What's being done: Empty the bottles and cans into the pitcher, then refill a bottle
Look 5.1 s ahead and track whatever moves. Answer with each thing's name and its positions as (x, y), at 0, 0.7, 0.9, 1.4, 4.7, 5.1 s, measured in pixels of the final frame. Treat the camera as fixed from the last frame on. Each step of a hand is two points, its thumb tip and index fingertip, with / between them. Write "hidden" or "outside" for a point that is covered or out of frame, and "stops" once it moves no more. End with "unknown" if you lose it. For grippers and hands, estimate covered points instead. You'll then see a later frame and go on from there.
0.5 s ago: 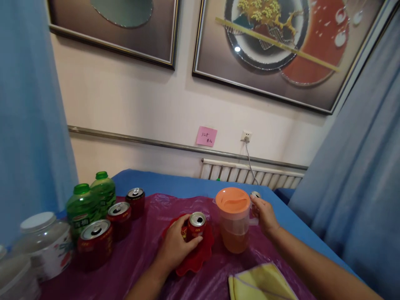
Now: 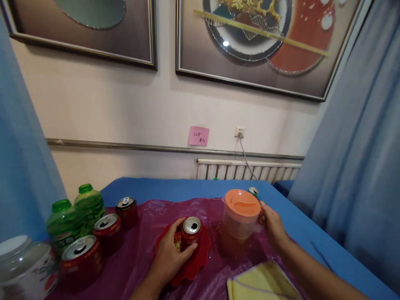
red drink can: (191, 233) (196, 238) (199, 241) (202, 239) (261, 204) (261, 204)
left hand: (192, 243)/(186, 220) (199, 249)/(190, 221) (199, 252)/(193, 222) (200, 261)/(194, 220) (161, 215)/(156, 208) (132, 237)/(126, 221)
right hand: (261, 202)/(261, 215) (204, 263)/(212, 227) (199, 257)/(205, 225) (201, 255)/(206, 227) unknown

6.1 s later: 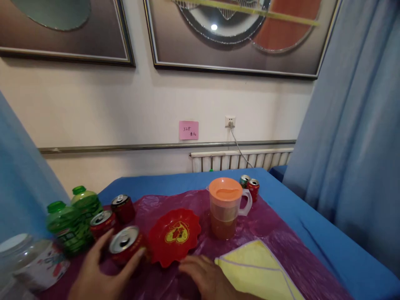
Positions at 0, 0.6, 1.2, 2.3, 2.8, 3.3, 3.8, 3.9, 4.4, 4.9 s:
clear pitcher with orange lid: (224, 207) (224, 207) (224, 207) (217, 208) (210, 206) stops
red drink can: (124, 250) (192, 242) (163, 220) (164, 233) (161, 235) (158, 237) stops
right hand: outside/(176, 272) (184, 272)/(195, 225) (241, 222)/(243, 213) (221, 177)/(231, 188) (206, 178)/(220, 183) (200, 180)/(214, 183) (198, 181)/(213, 184) stops

